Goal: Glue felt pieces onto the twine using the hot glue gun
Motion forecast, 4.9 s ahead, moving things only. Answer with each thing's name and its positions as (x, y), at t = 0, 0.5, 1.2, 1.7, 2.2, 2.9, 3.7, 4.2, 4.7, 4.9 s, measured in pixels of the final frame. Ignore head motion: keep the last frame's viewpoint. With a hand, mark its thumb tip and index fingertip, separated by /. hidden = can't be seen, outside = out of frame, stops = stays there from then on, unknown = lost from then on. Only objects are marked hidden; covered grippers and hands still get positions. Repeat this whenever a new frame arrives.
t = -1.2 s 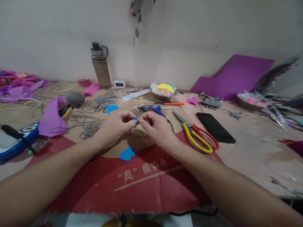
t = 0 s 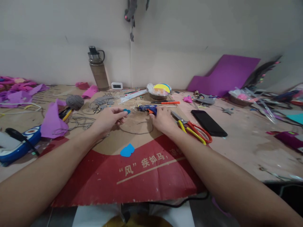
small blue felt piece: (127, 112) (125, 110) (120, 106) (121, 105) (121, 105) (121, 105) (121, 104) (120, 104) (120, 104) (124, 106)
blue hot glue gun: (151, 109) (154, 95) (147, 99) (143, 102) (143, 103) (142, 103) (141, 103) (141, 103) (145, 102) (148, 106)
left hand: (130, 113)/(127, 116) (127, 112)/(123, 115) (121, 108)/(119, 110) (122, 108)/(119, 110) (122, 108)/(120, 110) (122, 108)/(119, 111) (122, 108)/(119, 110) (122, 107)/(119, 110) (123, 107)/(118, 109) (125, 109)/(121, 111)
right hand: (152, 114)/(156, 110) (154, 107)/(156, 103) (146, 111)/(146, 107) (144, 113)/(142, 99) (143, 113)/(142, 101) (144, 113)/(141, 100) (144, 113)/(142, 104) (144, 113)/(142, 103) (147, 111)/(148, 109) (151, 112)/(153, 111)

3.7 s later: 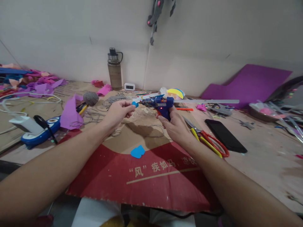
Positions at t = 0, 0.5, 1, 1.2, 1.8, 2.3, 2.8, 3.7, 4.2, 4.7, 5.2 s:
small blue felt piece: (135, 104) (135, 104) (135, 104) (138, 106) (145, 112) (146, 115) (147, 116) (149, 117) (149, 117) (149, 117) (148, 119)
gray twine strand: (147, 136) (147, 136) (147, 136) (147, 136) (146, 134) (151, 136) stops
blue hot glue gun: (161, 104) (161, 104) (163, 104) (164, 109) (169, 112) stops
left hand: (137, 108)/(133, 109) (137, 107)/(134, 109) (137, 107)/(133, 108) (140, 109)/(135, 110) (147, 115)/(141, 116) (149, 117)/(144, 118) (150, 117)/(146, 120) (152, 119)/(149, 120) (152, 119)/(149, 120) (153, 120)/(150, 121) (149, 119)/(148, 121)
right hand: (159, 115)/(157, 106) (159, 115)/(157, 105) (161, 114)/(162, 111) (163, 115)/(166, 114) (155, 123)/(153, 126) (157, 115)/(156, 114) (158, 112)/(158, 115) (155, 115)/(155, 118) (154, 116)/(154, 116) (153, 117)/(153, 120) (151, 120)/(149, 118)

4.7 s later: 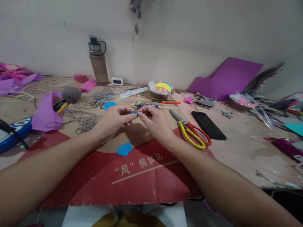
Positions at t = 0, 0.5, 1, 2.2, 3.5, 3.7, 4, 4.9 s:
right hand: (139, 112)/(139, 116) (136, 116)/(135, 114) (138, 116)/(137, 117) (136, 118)/(137, 116) (141, 115)/(140, 117) (140, 117)/(139, 118) (140, 117)/(139, 118) (140, 114)/(142, 118)

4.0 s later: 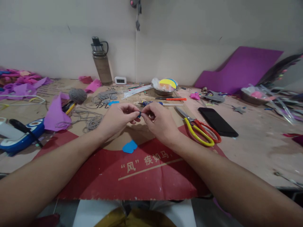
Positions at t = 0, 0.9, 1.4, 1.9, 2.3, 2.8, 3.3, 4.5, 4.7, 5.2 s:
small blue felt piece: (139, 115) (140, 114) (139, 113) (131, 102) (128, 100) (128, 99) (123, 96) stops
gray twine strand: (140, 129) (140, 129) (139, 128) (132, 121) (138, 126) (138, 126) (138, 122) stops
blue hot glue gun: (156, 103) (156, 103) (156, 103) (156, 103) (155, 104) (159, 89) (156, 85) (146, 94) stops
left hand: (141, 113)/(140, 114) (141, 112)/(140, 113) (140, 111)/(138, 112) (130, 100)/(128, 101) (127, 98)/(126, 98) (126, 97)/(124, 98) (121, 96)/(120, 96) stops
right hand: (144, 114)/(143, 115) (144, 112)/(146, 116) (143, 112)/(144, 114) (136, 125)/(134, 130) (154, 106)/(157, 106) (161, 102)/(162, 97) (153, 101)/(154, 93) (148, 109)/(144, 99) stops

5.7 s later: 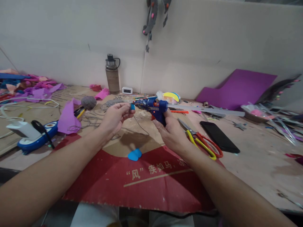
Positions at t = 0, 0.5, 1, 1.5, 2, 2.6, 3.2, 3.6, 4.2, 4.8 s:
small blue felt piece: (133, 107) (132, 106) (132, 106) (132, 106) (132, 107) (132, 106) (131, 105) (132, 106) (140, 113) (140, 113)
blue hot glue gun: (157, 107) (157, 107) (157, 107) (157, 106) (157, 107) (157, 106) (157, 106) (160, 107) (158, 110) (156, 114)
left hand: (130, 105)/(129, 106) (130, 105)/(129, 106) (130, 105)/(129, 106) (130, 105)/(129, 105) (130, 105)/(129, 106) (130, 105)/(129, 105) (128, 104)/(128, 105) (130, 105)/(129, 106) (138, 115)/(140, 114) (142, 111)/(138, 110)
right hand: (155, 120)/(152, 108) (155, 120)/(152, 109) (155, 120)/(152, 108) (155, 119)/(153, 107) (155, 120)/(153, 107) (154, 120)/(153, 109) (155, 120)/(153, 107) (157, 117)/(157, 113) (149, 113)/(154, 111) (145, 113)/(145, 114)

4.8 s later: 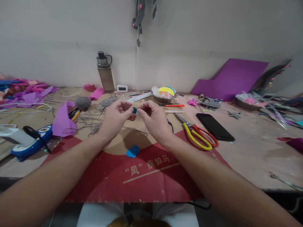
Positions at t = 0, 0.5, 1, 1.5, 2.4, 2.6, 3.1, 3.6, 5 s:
small blue felt piece: (134, 110) (136, 111) (137, 111) (138, 113) (138, 117) (138, 118) (136, 113) (136, 112) (132, 107)
left hand: (136, 108)/(133, 107) (136, 108)/(135, 109) (138, 109)/(136, 110) (139, 110)/(136, 112) (139, 114)/(139, 115) (139, 116)/(139, 116) (137, 112)/(135, 113) (136, 110)/(134, 111) (132, 105)/(128, 106)
right hand: (140, 110)/(140, 111) (141, 110)/(141, 113) (141, 109)/(142, 113) (141, 111)/(141, 113) (143, 115)/(143, 117) (142, 115)/(142, 117) (141, 114)/(142, 116) (140, 112)/(144, 116) (138, 116)/(137, 120)

